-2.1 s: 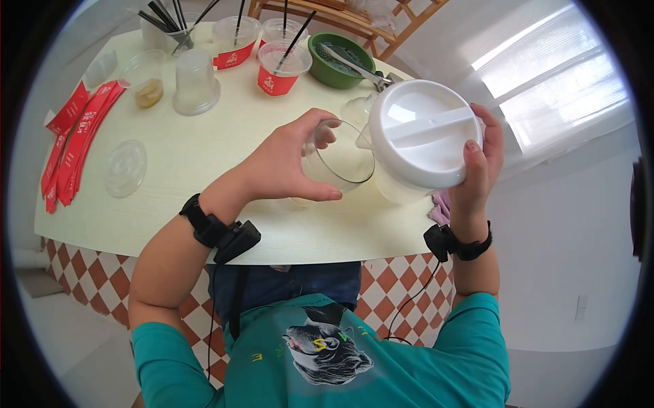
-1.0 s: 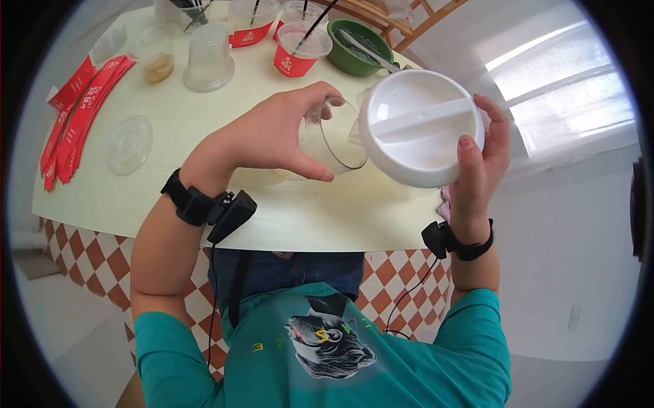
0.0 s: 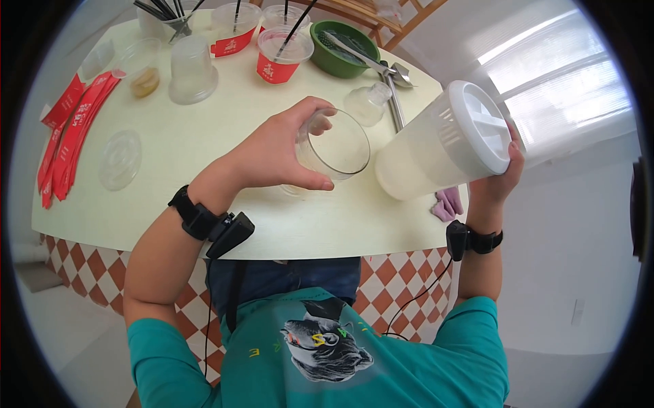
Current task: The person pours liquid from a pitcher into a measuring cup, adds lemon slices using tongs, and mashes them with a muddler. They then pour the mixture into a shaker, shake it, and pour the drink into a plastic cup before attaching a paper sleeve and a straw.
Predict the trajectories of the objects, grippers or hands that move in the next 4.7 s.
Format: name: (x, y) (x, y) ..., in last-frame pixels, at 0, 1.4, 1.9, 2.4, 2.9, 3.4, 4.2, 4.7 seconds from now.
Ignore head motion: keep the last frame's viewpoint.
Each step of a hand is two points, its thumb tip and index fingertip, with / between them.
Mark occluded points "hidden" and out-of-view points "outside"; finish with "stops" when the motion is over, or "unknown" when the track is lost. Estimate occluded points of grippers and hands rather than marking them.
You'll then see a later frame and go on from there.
translucent pitcher with white lid: (445, 141) (413, 175) (416, 175) (417, 174) (418, 173) (435, 150) (468, 148) (460, 102)
clear measuring shaker cup: (327, 149) (315, 161) (319, 161) (320, 160) (321, 158) (333, 143) (323, 142) (308, 122)
left hand: (329, 189)/(334, 113) (321, 194)/(332, 121) (323, 192)/(337, 123) (325, 190)/(340, 123) (327, 188)/(341, 121) (331, 178)/(341, 107) (316, 180)/(323, 106) (306, 159)/(306, 87)
right hand: (513, 143)/(500, 118) (460, 158)/(478, 109) (459, 159)/(475, 111) unknown

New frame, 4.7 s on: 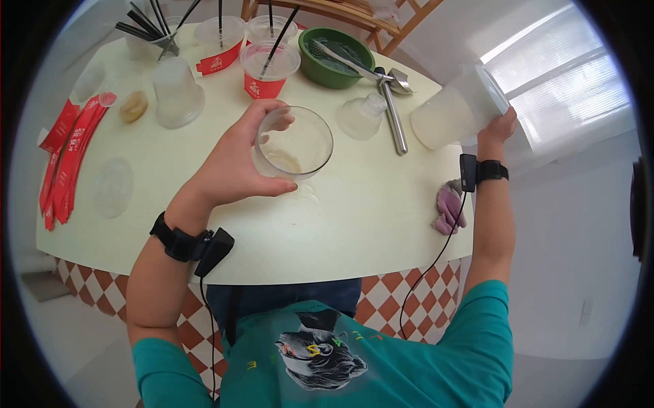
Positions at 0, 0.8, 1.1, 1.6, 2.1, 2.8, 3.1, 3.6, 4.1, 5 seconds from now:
translucent pitcher with white lid: (460, 108) (449, 89) stops
perforated metal tongs: (350, 63) (350, 63) (342, 55) (363, 50) (361, 53) (307, 88) (354, 50) (354, 51) (357, 54) (364, 49)
left hand: (289, 186)/(288, 107) (292, 173)/(277, 102) stops
right hand: (510, 106)/(503, 100) (367, 62)/(370, 57) (350, 70)/(357, 65) (386, 64)/(384, 56) (382, 62)/(376, 56) (387, 115)/(370, 94) (398, 75)/(388, 59) (380, 60)/(378, 53) (381, 62)/(375, 55) (387, 63)/(385, 60)

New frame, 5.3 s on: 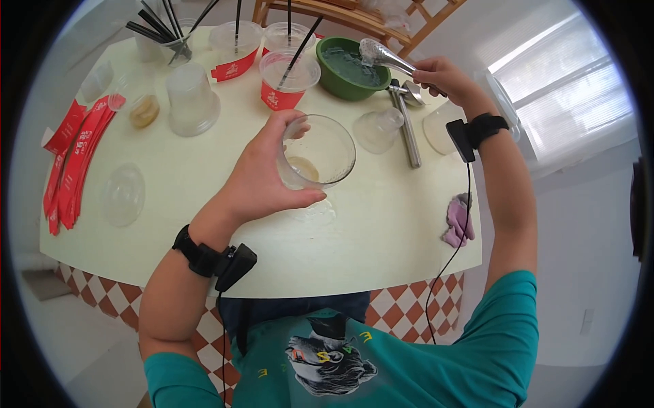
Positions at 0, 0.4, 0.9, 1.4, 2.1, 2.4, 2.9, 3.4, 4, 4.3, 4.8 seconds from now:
clear measuring shaker cup: (314, 154) (316, 153) (316, 152) (315, 154) (313, 154) (314, 154) (315, 153) (310, 160) (311, 157) (313, 162) (403, 130)
perforated metal tongs: (393, 60) (372, 93) (365, 105) (378, 67) (378, 76) stops
clear domed shaker lid: (378, 130) (378, 130) (378, 130) (378, 130) (381, 128) (378, 128) (388, 133) (334, 143) (322, 142) (333, 141) (475, 101)
clump of ice cubes: (368, 52) (344, 91) hidden hidden hidden hidden hidden hidden hidden hidden hidden
left hand: (317, 196)/(304, 115) (322, 193)/(303, 118) (318, 193)/(305, 115) (322, 193)/(304, 119) (318, 196)/(302, 118) (318, 195)/(304, 115) (319, 194)/(304, 118) (321, 195)/(309, 115) (323, 197)/(307, 118) (323, 200)/(307, 112) (281, 137)/(279, 93)
right hand: (414, 77)/(407, 77) (408, 112)/(392, 104) (408, 125)/(391, 102) (393, 79)/(393, 68) (378, 134)/(394, 97) (377, 130)/(389, 104) (392, 130)/(410, 108) (351, 144)/(375, 78) (325, 166)/(336, 88) (308, 204)/(348, 97) (430, 139)/(475, 66)

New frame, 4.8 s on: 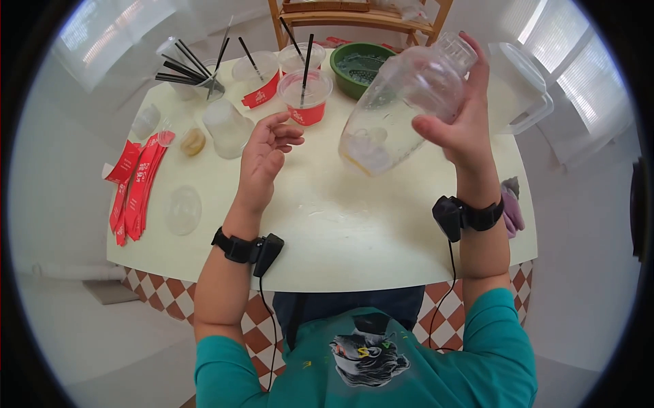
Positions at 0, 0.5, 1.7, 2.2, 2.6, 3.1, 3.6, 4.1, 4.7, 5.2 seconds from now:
clear measuring shaker cup: (386, 124) (391, 119) (395, 116) (395, 116) (395, 116) (395, 116) (394, 115) (425, 110) (348, 213) (349, 214)
clear domed shaker lid: (434, 74) (410, 82) (406, 86) (406, 86) (406, 86) (406, 86) (406, 86) (472, 79) (379, 181) (388, 179)
clear plastic cup: (227, 126) (227, 126) (227, 125) (213, 115) (280, 113) (320, 151) (321, 146) (327, 145) stops
left hand: (281, 153)/(289, 114) (288, 141)/(289, 122) (230, 110)/(204, 91) (216, 100)/(185, 84) (233, 108)/(247, 88) (321, 184)/(309, 122) (317, 180)/(292, 110) (315, 185)/(263, 99) (357, 264)/(339, 140) (357, 266)/(346, 150)
right hand: (408, 126)/(448, 36) (389, 128)/(421, 46) (391, 120)/(424, 48) (388, 117)/(433, 44) (339, 177)/(339, 143) (347, 181)/(350, 179) (380, 114)/(434, 57) (426, 126)/(476, 47) (344, 270)/(427, 84) (356, 263)/(420, 87)

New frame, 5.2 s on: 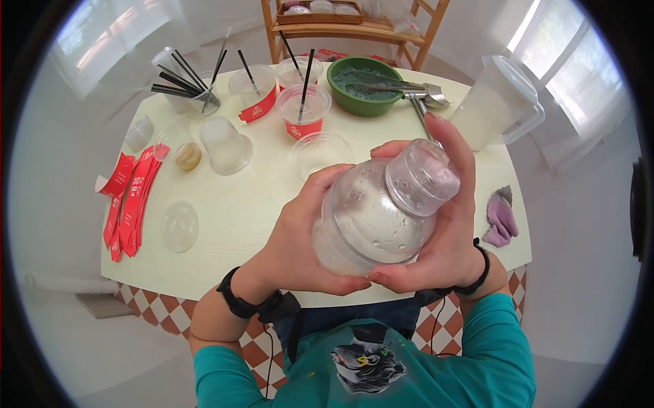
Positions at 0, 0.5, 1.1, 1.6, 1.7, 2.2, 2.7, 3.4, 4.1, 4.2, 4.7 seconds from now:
clear measuring shaker cup: (356, 233) (356, 230) (360, 242) (281, 197) (270, 185) (266, 152) (282, 152) (301, 114) (293, 105) (307, 117) (378, 110)
clear domed shaker lid: (396, 199) (395, 201) (470, 113) (406, 122) (408, 123) (418, 131) stops
left hand: (366, 283)/(353, 170) (367, 277)/(349, 171) (347, 316)/(360, 184) (294, 279)/(263, 133) (295, 255)/(243, 120) (281, 195)/(258, 105) (284, 177)/(310, 117) (325, 154)/(362, 148) (319, 138)/(359, 124) (304, 130)/(355, 99) (399, 164)/(353, 61)
right hand: (369, 282)/(431, 111) (358, 277)/(440, 118) (446, 168)/(494, 69) (392, 134)/(416, 98) (396, 134)/(419, 98) (398, 123)/(419, 86) (342, 193)/(349, 121) (342, 186)/(353, 120) (341, 191)/(351, 123) (341, 189)/(357, 112) (374, 173)/(420, 75)

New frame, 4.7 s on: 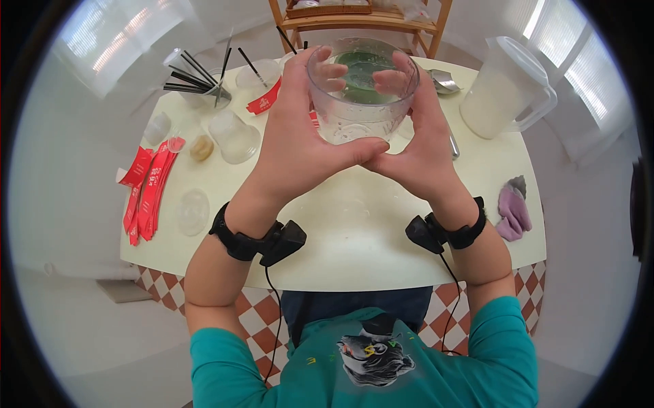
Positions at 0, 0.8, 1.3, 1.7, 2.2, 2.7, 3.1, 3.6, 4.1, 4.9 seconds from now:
clear measuring shaker cup: (360, 94) (370, 111) (372, 107) stops
clear plastic cup lid: (188, 206) (188, 206) (188, 206) (188, 206) (178, 186) (318, 134) (325, 141) (312, 151) (316, 146) (316, 146)
black straw: hidden hidden hidden hidden hidden hidden hidden (217, 80) (222, 75) (218, 36)
left hand: (375, 145)/(324, 49) (213, 130)/(195, 115) (207, 208)/(180, 182) (210, 205)/(185, 182) (202, 190)/(172, 165) (340, 163)/(326, 109) (336, 164)/(327, 121) (307, 174)/(309, 121) (225, 60)/(221, 57) (187, 10)/(188, 10)
right hand: (353, 156)/(394, 55) (363, 134)/(394, 82) (368, 130)/(397, 81) (366, 130)/(397, 77) (366, 120)/(405, 62) (366, 122)/(395, 67) (337, 161)/(332, 151) (329, 172)/(325, 158) (328, 178)/(324, 156) (326, 177)/(327, 155)

